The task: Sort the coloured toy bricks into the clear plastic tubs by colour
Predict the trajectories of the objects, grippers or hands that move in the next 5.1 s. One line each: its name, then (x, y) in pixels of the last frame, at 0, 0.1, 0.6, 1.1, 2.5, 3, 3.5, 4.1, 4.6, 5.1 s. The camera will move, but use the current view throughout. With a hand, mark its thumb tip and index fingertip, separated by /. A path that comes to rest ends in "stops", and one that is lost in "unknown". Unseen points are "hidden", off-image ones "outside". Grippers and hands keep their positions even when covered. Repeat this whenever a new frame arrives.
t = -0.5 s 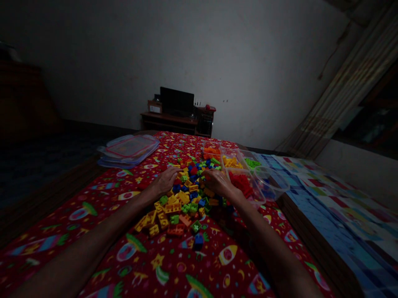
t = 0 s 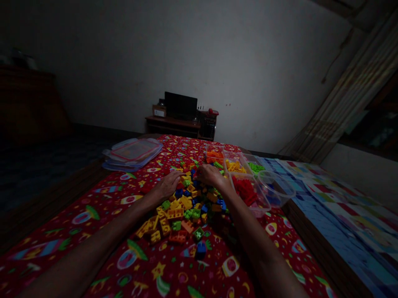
red toy brick: (197, 175) (196, 175) (235, 177) hidden hidden hidden hidden hidden hidden hidden
orange toy brick: hidden hidden (211, 187) (211, 187) (211, 187) (211, 187) (211, 187) (211, 187) (209, 185) (211, 168)
left hand: (180, 177)/(186, 177) (180, 177)/(185, 177) (178, 173)/(183, 166) (144, 189)/(147, 185) (188, 184)/(190, 179) (186, 183)/(185, 182) (184, 177)/(184, 178) (190, 190)/(194, 184) (189, 190)/(192, 187) (189, 189)/(192, 187)
right hand: (195, 178)/(198, 174) (195, 176)/(198, 172) (237, 174)/(240, 174) (204, 183)/(204, 181) (241, 175)/(240, 174) (213, 173)/(212, 169) (207, 179)/(207, 178) (208, 186)/(208, 184) (207, 182)/(207, 179) (208, 168)/(207, 165)

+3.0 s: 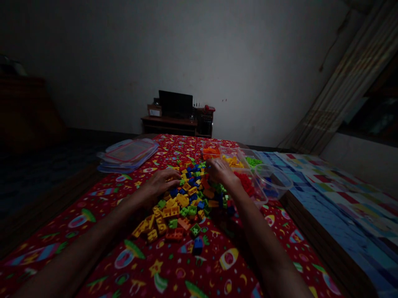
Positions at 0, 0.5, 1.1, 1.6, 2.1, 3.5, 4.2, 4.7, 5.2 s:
orange toy brick: (205, 182) (205, 182) (205, 182) (203, 181) (203, 164) (217, 155) hidden hidden hidden
left hand: (182, 181)/(181, 181) (179, 176)/(180, 176) (186, 189)/(190, 182) (185, 188)/(189, 185) (185, 187)/(188, 185) (185, 186)/(188, 185) (182, 182)/(187, 181) (183, 177)/(184, 178) (187, 171)/(184, 166)
right hand: (209, 170)/(207, 166) (203, 176)/(203, 175) (204, 183)/(204, 181) (203, 179)/(203, 176) (204, 166)/(202, 162) (221, 157)/(219, 158) (198, 182)/(197, 179) (192, 182)/(187, 172) (194, 180)/(189, 174)

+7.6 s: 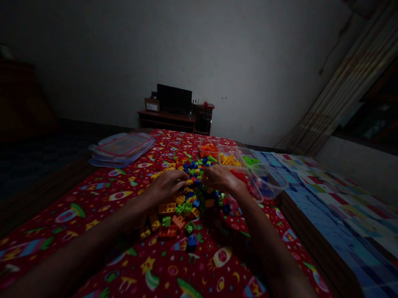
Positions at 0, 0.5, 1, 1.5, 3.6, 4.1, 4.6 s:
left hand: (189, 183)/(188, 184) (191, 178)/(188, 173) (169, 210)/(173, 208) (179, 177)/(181, 172) (186, 176)/(189, 169) (199, 197)/(201, 200) (193, 186)/(190, 189)
right hand: (205, 180)/(206, 180) (193, 182)/(190, 180) (188, 190)/(185, 187) (209, 170)/(205, 165) (219, 170)/(216, 174) (215, 182)/(212, 181) (211, 178)/(214, 177)

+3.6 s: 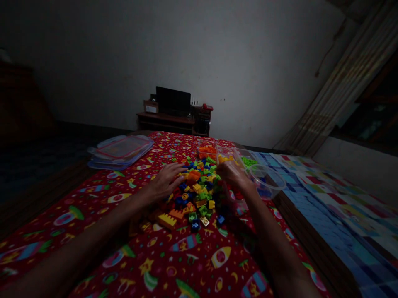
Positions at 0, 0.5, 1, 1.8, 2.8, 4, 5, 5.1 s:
small green toy brick: hidden hidden hidden (189, 176) (190, 188) hidden hidden hidden
left hand: (183, 177)/(187, 171) (197, 198)/(199, 201) (191, 188)/(187, 190) (192, 177)/(186, 179) (177, 171)/(181, 170) (172, 169)/(176, 169) (187, 184)/(190, 182) (187, 181)/(188, 179)
right hand: (217, 172)/(214, 175) (212, 184)/(210, 182) (209, 179)/(212, 178) (192, 187)/(189, 185) (192, 197)/(186, 186) (252, 155)/(252, 152) (211, 180)/(203, 180) (211, 179)/(203, 177)

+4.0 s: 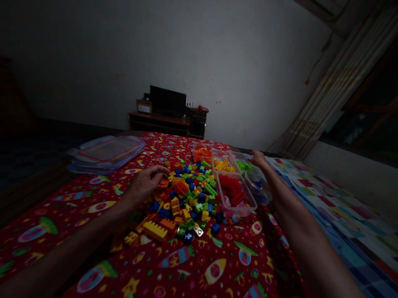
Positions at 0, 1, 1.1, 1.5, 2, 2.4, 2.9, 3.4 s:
left hand: (165, 174)/(169, 174) (180, 190)/(183, 188) (180, 187)/(182, 184) (175, 183)/(180, 176) (174, 185)/(179, 180) (175, 182)/(179, 180) (172, 181)/(177, 180) (171, 181)/(176, 181)
right hand: (248, 159)/(248, 156) (206, 185)/(198, 185) (206, 185)/(198, 183) (196, 189)/(192, 190) (188, 202)/(184, 189) (187, 205)/(182, 200) (205, 179)/(207, 184) (246, 160)/(245, 161)

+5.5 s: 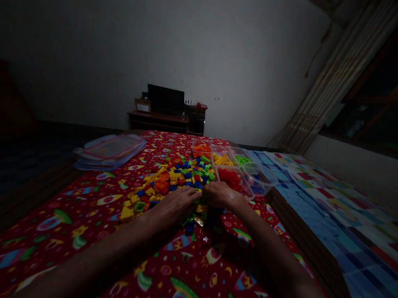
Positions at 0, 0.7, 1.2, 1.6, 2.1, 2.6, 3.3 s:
green toy brick: hidden (192, 184) (192, 183) (240, 148) hidden hidden hidden
left hand: (192, 203)/(200, 200) (193, 190)/(192, 188) (192, 188)/(192, 178) (186, 180)/(187, 179) (178, 173)/(181, 173) (177, 188)/(179, 176) (174, 179)/(172, 182)
right hand: (209, 197)/(206, 197) (198, 192)/(189, 182) (191, 193)/(184, 178) (237, 153)/(237, 147) (228, 149)/(225, 149) (187, 187)/(186, 174) (177, 190)/(173, 176)

